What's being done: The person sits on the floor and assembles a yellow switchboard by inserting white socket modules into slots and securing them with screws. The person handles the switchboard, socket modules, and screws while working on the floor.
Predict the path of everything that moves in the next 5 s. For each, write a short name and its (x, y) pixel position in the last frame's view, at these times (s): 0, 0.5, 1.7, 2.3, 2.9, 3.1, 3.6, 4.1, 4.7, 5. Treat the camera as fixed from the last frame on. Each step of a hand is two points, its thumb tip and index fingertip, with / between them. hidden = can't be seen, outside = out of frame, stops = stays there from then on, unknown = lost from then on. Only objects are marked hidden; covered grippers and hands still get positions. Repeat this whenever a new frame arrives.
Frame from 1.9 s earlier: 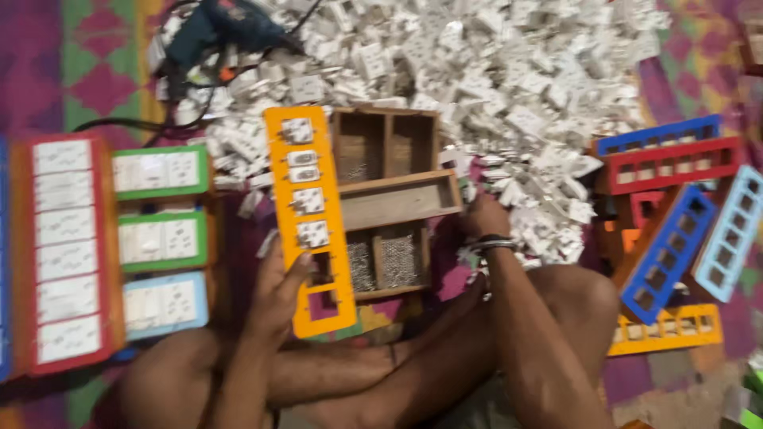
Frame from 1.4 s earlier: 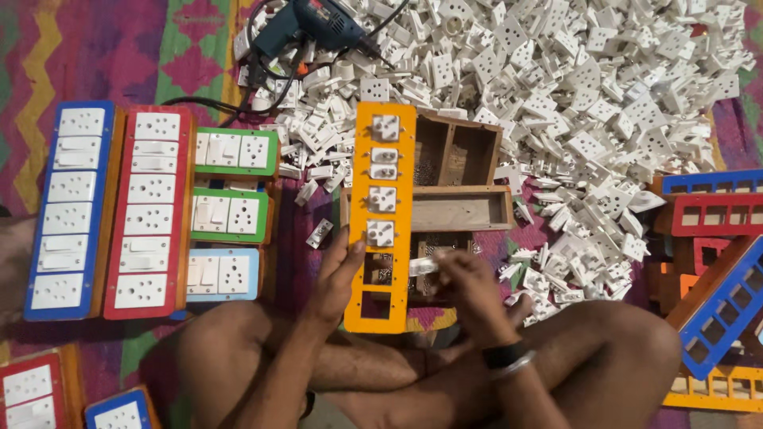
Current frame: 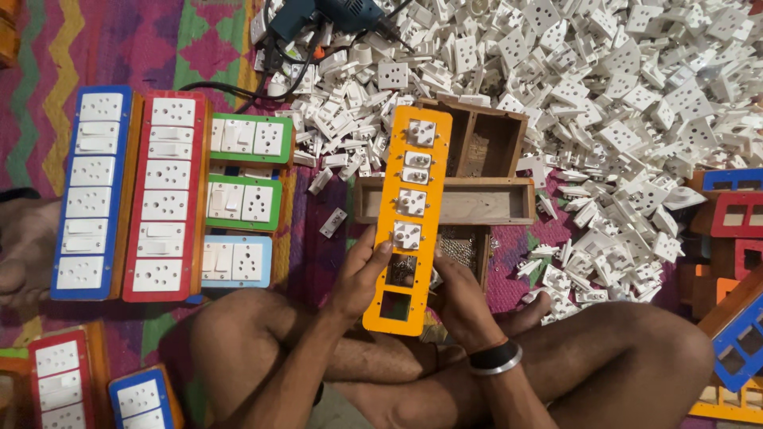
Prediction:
yellow switchboard panel: (410, 219) (410, 217) (408, 222) (392, 206) (392, 208) (397, 208) (401, 211) (400, 212) (406, 216) (408, 216)
small white switch module: (434, 278) (404, 261) (402, 258) (389, 248) (391, 251) (395, 252) (398, 252) (398, 252) (400, 257) (402, 257)
small white switch module: hidden hidden hidden hidden (571, 228) (459, 260) (398, 268) (431, 259) (399, 274) (400, 273)
left hand: (390, 242)/(406, 230) (389, 240)/(405, 233) (390, 236)/(405, 235) (376, 228)/(388, 223) (376, 229)/(388, 222) (380, 231)/(394, 227) (384, 231)/(398, 228) (383, 232)/(398, 231) (387, 236)/(402, 231) (389, 235)/(402, 231)
right hand: (438, 259)/(421, 254) (432, 254)/(422, 249) (425, 267)/(420, 258) (531, 238)/(528, 238) (557, 241)/(564, 223) (462, 273)/(462, 251) (420, 282)/(420, 267) (436, 260)/(423, 253) (426, 267)/(413, 260) (419, 271)/(405, 257)

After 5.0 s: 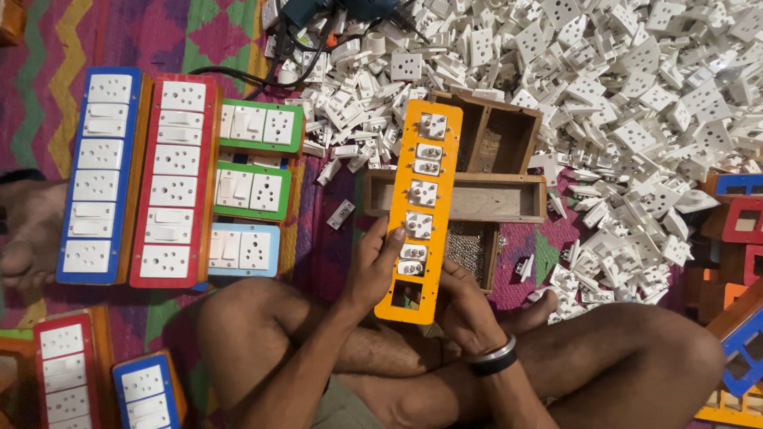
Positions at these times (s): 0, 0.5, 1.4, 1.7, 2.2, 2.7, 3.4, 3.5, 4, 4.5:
yellow switchboard panel: (421, 211) (414, 208) (411, 206) (415, 207) (417, 209) (414, 205) (413, 204) (414, 206) (409, 206) (402, 197)
right hand: (430, 267)/(416, 252) (433, 270)/(423, 259) (432, 266)/(419, 256) (438, 261)/(417, 259) (420, 272)/(413, 260) (421, 270)/(413, 258) (427, 270)/(419, 256) (427, 269)/(420, 255) (438, 260)/(427, 247) (556, 262)/(552, 251)

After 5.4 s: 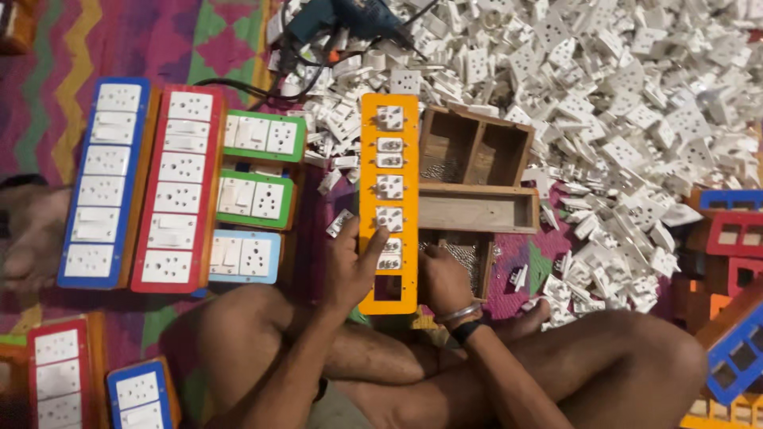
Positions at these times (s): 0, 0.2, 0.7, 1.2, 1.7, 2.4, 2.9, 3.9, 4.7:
yellow switchboard panel: (390, 204) (391, 206) (398, 210) (404, 211) (405, 215) (401, 212) (400, 213) (402, 215) (402, 219)
small white switch module: (389, 262) (390, 264) (394, 268) (398, 269) (397, 273) (393, 269) (392, 270) (391, 272) (401, 275)
left hand: (384, 231)/(384, 222) (389, 235)/(387, 229) (393, 235)/(396, 230) (398, 236)/(400, 232) (396, 239)/(400, 233) (394, 239)/(396, 232) (395, 239)/(396, 235) (392, 239)/(395, 235) (408, 262)/(407, 247)
right hand: (413, 275)/(414, 256) (431, 264)/(425, 254) (422, 255)/(415, 247) (421, 261)/(416, 253) (425, 257)/(418, 251) stops

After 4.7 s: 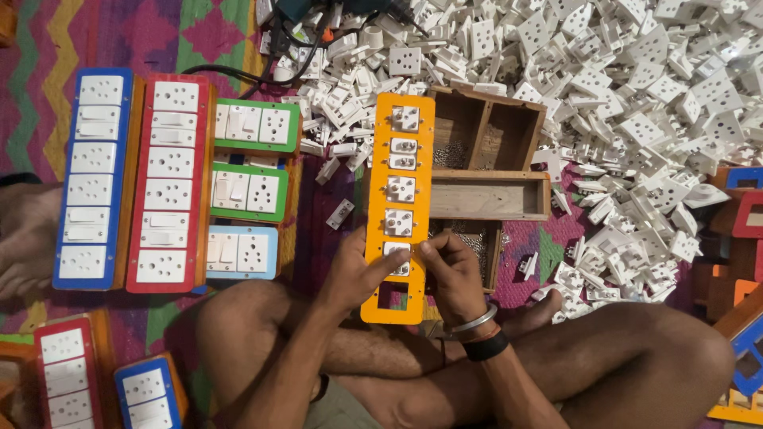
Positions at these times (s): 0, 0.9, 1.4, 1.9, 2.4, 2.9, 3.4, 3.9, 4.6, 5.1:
yellow switchboard panel: (399, 207) (377, 193) stops
small white switch module: (396, 248) (381, 237) stops
small white switch module: (399, 268) (382, 253) (383, 256) (382, 249) (382, 250) hidden hidden hidden hidden hidden
left hand: (407, 255)/(406, 238) (401, 261)/(389, 217) (405, 265)/(390, 218) (396, 257)/(385, 212) (400, 256)/(385, 214) stops
right hand: (423, 244)/(425, 254) (424, 263)/(421, 252) (422, 252)/(418, 245) (416, 251)/(407, 247) (416, 254)/(406, 248) (414, 254)/(406, 249) (410, 258)/(404, 250) (416, 255)/(412, 246) (410, 256)/(397, 249) (409, 258)/(399, 248)

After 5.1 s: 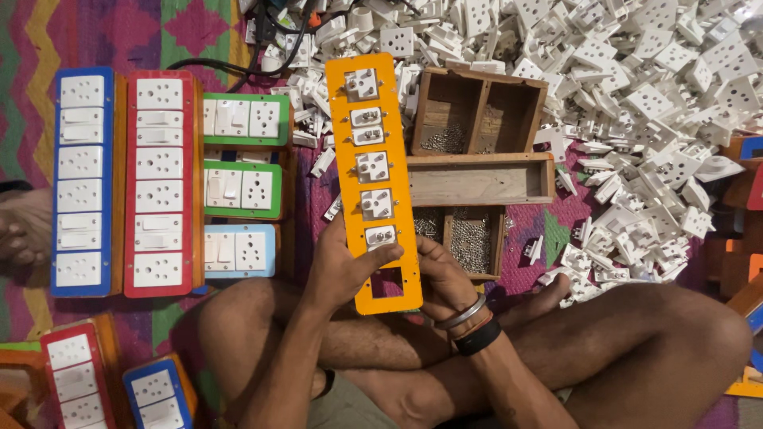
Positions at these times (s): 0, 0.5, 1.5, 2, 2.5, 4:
left hand: (398, 247)/(385, 213) (398, 246)/(386, 214) (397, 243)/(382, 213) (389, 233)/(381, 212) (387, 234)/(384, 216) (368, 220)/(392, 232)

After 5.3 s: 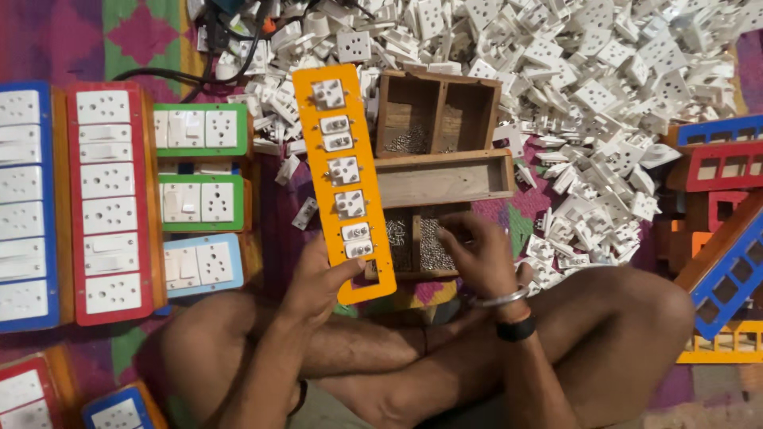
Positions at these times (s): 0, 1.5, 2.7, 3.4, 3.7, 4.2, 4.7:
yellow switchboard panel: (343, 186) (381, 193) (373, 202) (367, 204) (362, 200) stops
small white switch module: (355, 232) (380, 241) (375, 243) (371, 239) (367, 234) stops
small white switch module: (359, 249) (379, 257) (376, 260) (374, 255) stops
left hand: (367, 262)/(367, 228) (379, 265)/(385, 231) (379, 276)/(383, 236) (374, 271)/(377, 230) (373, 268)/(377, 227) (373, 267)/(376, 230) (372, 269)/(376, 234)
right hand: (442, 235)/(445, 226) (401, 239)/(399, 244) (395, 248)/(399, 236) (423, 250)/(396, 236) (422, 246)/(402, 225) (433, 259)/(439, 263) (427, 249)/(434, 248)

